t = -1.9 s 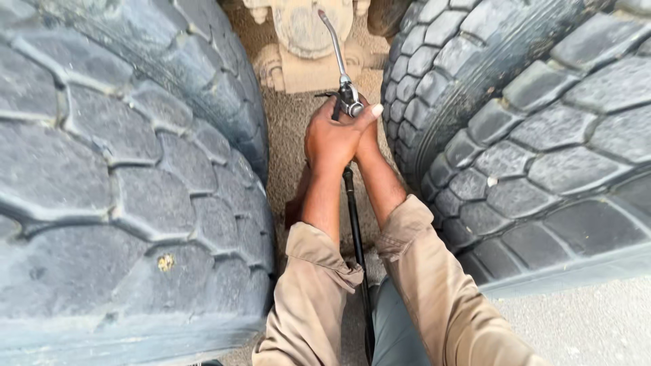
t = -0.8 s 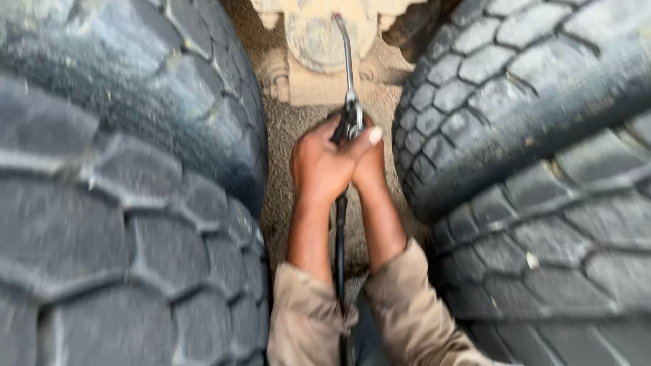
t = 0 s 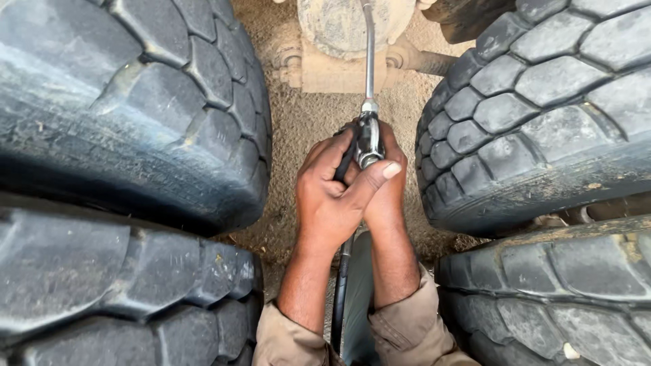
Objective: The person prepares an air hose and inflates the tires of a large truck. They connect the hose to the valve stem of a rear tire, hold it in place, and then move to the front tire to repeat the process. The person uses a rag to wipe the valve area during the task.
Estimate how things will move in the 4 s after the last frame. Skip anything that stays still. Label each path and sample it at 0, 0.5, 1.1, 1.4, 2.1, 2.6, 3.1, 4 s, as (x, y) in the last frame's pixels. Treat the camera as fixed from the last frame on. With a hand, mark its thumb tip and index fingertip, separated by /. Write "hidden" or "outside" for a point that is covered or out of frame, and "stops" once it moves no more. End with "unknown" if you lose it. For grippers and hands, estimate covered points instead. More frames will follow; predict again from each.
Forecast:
metal grease gun with hose: (369, 140) (367, 137) (367, 133) (383, 134) (388, 120) (386, 125) (380, 126) (378, 128)
dark brown rag: (347, 155) (346, 154) (340, 150) (332, 146) (289, 322) (290, 328) (298, 328) hidden
left hand: (391, 167)/(350, 132) (392, 166)/(353, 129) (394, 164)/(342, 128) (408, 170)/(317, 131) (368, 310)/(323, 268) (325, 334)/(337, 319) (318, 321)/(312, 303) (310, 325)/(299, 316)
right hand: (347, 150)/(361, 127) (342, 150)/(358, 129) (344, 145)/(358, 129) (363, 144)/(367, 124) (363, 145)/(361, 125) (358, 147)/(358, 126) stops

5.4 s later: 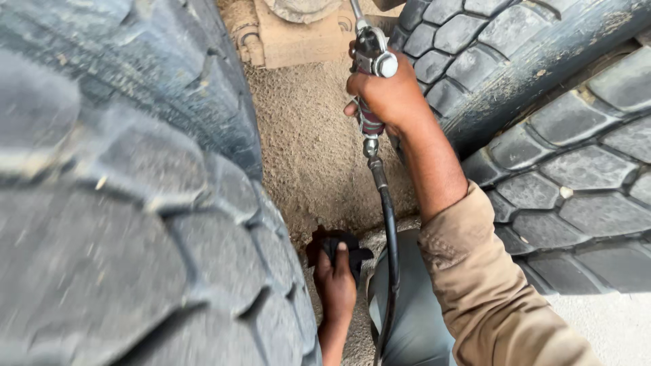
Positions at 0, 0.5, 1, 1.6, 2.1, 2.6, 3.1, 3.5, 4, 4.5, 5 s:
metal grease gun with hose: (371, 51) (369, 42) (369, 55) (390, 111) (471, 140) (480, 140) (482, 134) (450, 100) (430, 120) (440, 111) (415, 125)
dark brown rag: (340, 250) (337, 252) (330, 248) (380, 287) (353, 71) outside (360, 25) (422, 31) (459, 52) (393, 46) outside
left hand: (342, 243)/(349, 245) (337, 246)/(342, 243) (331, 249)/(336, 248) (365, 261)/(370, 276) (343, 50)/(306, 30) outside outside (429, 22)/(426, 12) (469, 24)/(429, 24) (407, 13)/(384, 25) (378, 10)/outside
right hand: (349, 82)/(349, 61) (347, 77)/(348, 62) (346, 77)/(353, 63) (371, 118)/(381, 74) (430, 129)/(440, 100) (438, 141)/(449, 104) (440, 132)/(453, 99) (421, 109)/(435, 65) (405, 116)/(417, 90) (411, 112)/(426, 75) (391, 125)/(395, 93)

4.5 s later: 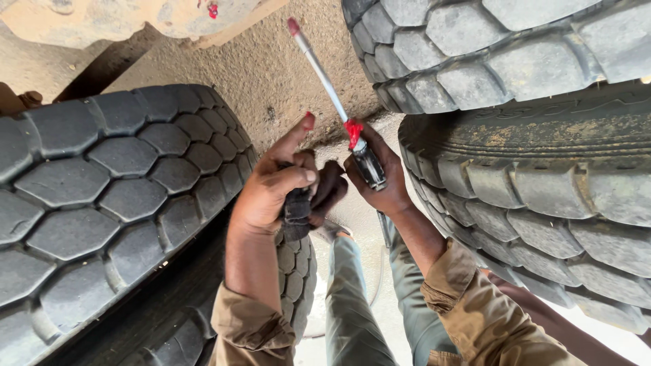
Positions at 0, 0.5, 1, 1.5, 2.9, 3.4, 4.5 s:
metal grease gun with hose: (368, 166) (352, 171) (321, 148) (319, 146) (312, 151) (310, 151) (305, 155)
dark brown rag: (305, 206) (288, 153) (112, 177) (51, 180) (62, 167) (53, 186) (60, 183)
left hand: (311, 177)/(310, 116) (293, 165)/(286, 93) (82, 193)/(19, 158) (57, 233)/outside (93, 180)/(37, 143) (66, 226)/outside (110, 233)/(83, 225)
right hand: (347, 165)/(362, 121) (334, 171)/(338, 135) (308, 145)/(305, 112) (307, 144)/(302, 107) (302, 153)/(306, 114) (299, 151)/(304, 116) (289, 144)/(293, 122)

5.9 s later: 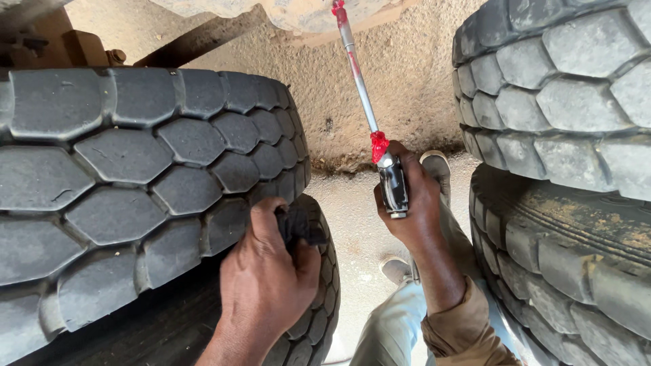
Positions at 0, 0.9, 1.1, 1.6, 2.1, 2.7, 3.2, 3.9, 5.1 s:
metal grease gun with hose: (393, 187) (393, 186) (398, 184) (412, 171) (410, 175) (408, 176) stops
dark brown rag: (300, 226) (311, 238) (316, 241) (329, 238) (328, 240) (325, 243) (331, 246) (320, 229) (308, 221)
left hand: (297, 245)/(271, 206) (298, 242)/(291, 240) (304, 250)/(303, 249) (319, 263)/(314, 253) (316, 262)/(312, 251) (317, 267)/(310, 258) (319, 264)/(320, 254) (333, 247)/(316, 253) (307, 251)/(313, 242)
right hand: (377, 184)/(394, 144) (380, 180)/(391, 145) (379, 183)/(384, 147) (391, 176)/(390, 148) (390, 181)/(395, 137) (388, 177)/(390, 149) (385, 177)/(387, 150) stops

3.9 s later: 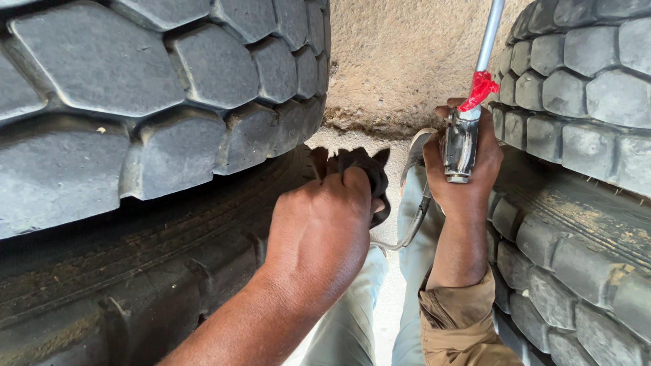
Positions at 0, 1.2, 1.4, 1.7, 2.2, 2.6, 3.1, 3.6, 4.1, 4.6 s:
metal grease gun with hose: (461, 146) (461, 146) (452, 147) (437, 146) (437, 146) (440, 144) (433, 145) (428, 142) (421, 138) (431, 138)
dark brown rag: (361, 178) (346, 166) (353, 172) (364, 185) (347, 190) (340, 187) (332, 188) (316, 187) (316, 186) (309, 186)
left hand: (372, 203)/(351, 205) (336, 201)/(348, 192) (340, 201)/(347, 189) (349, 213)/(354, 175) (329, 212)/(330, 174) (323, 213)/(322, 171) (316, 212)/(318, 172) (297, 210)/(298, 171) (299, 204)/(304, 174) (294, 203)/(294, 168)
right hand: (433, 139)/(454, 105) (434, 136)/(464, 96) (431, 137)/(465, 100) (423, 133)/(459, 91) (432, 136)/(461, 106) (429, 131)/(468, 98) (422, 138)/(468, 98) (419, 130)/(462, 102) (417, 130)/(453, 103) (417, 130)/(473, 91)

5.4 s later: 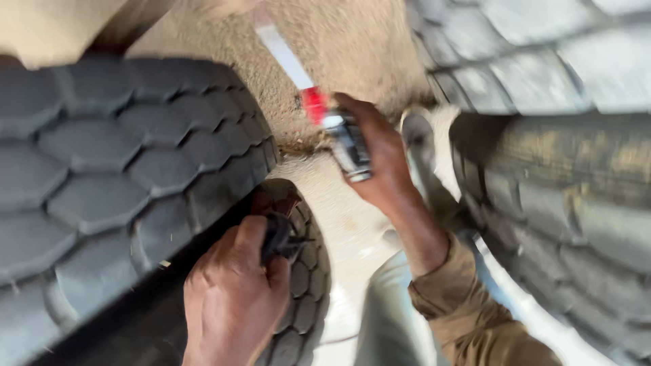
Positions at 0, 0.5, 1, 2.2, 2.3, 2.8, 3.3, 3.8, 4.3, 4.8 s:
metal grease gun with hose: (348, 146) (363, 144) (361, 140) (383, 135) (383, 135) (375, 135) (336, 159) (317, 162) stops
dark brown rag: (280, 234) (341, 195) (327, 187) (335, 182) (336, 182) (333, 185) (313, 196) (322, 213) (322, 207) (325, 211)
left hand: (274, 263)/(260, 231) (359, 203)/(333, 185) (357, 182)/(328, 168) (359, 184)/(344, 188) (359, 184)/(344, 188) (353, 190)/(339, 187) (345, 189)/(333, 177) (334, 192)/(314, 188) (336, 188)/(316, 176) (340, 189)/(317, 196)
right hand: (337, 140)/(339, 102) (365, 151)/(358, 108) (354, 135)/(354, 85) (381, 131)/(387, 75) (380, 132)/(386, 76) (370, 130)/(375, 75) (342, 126)/(320, 119) (301, 158)/(321, 97) (300, 154)/(322, 99) (307, 157)/(320, 98)

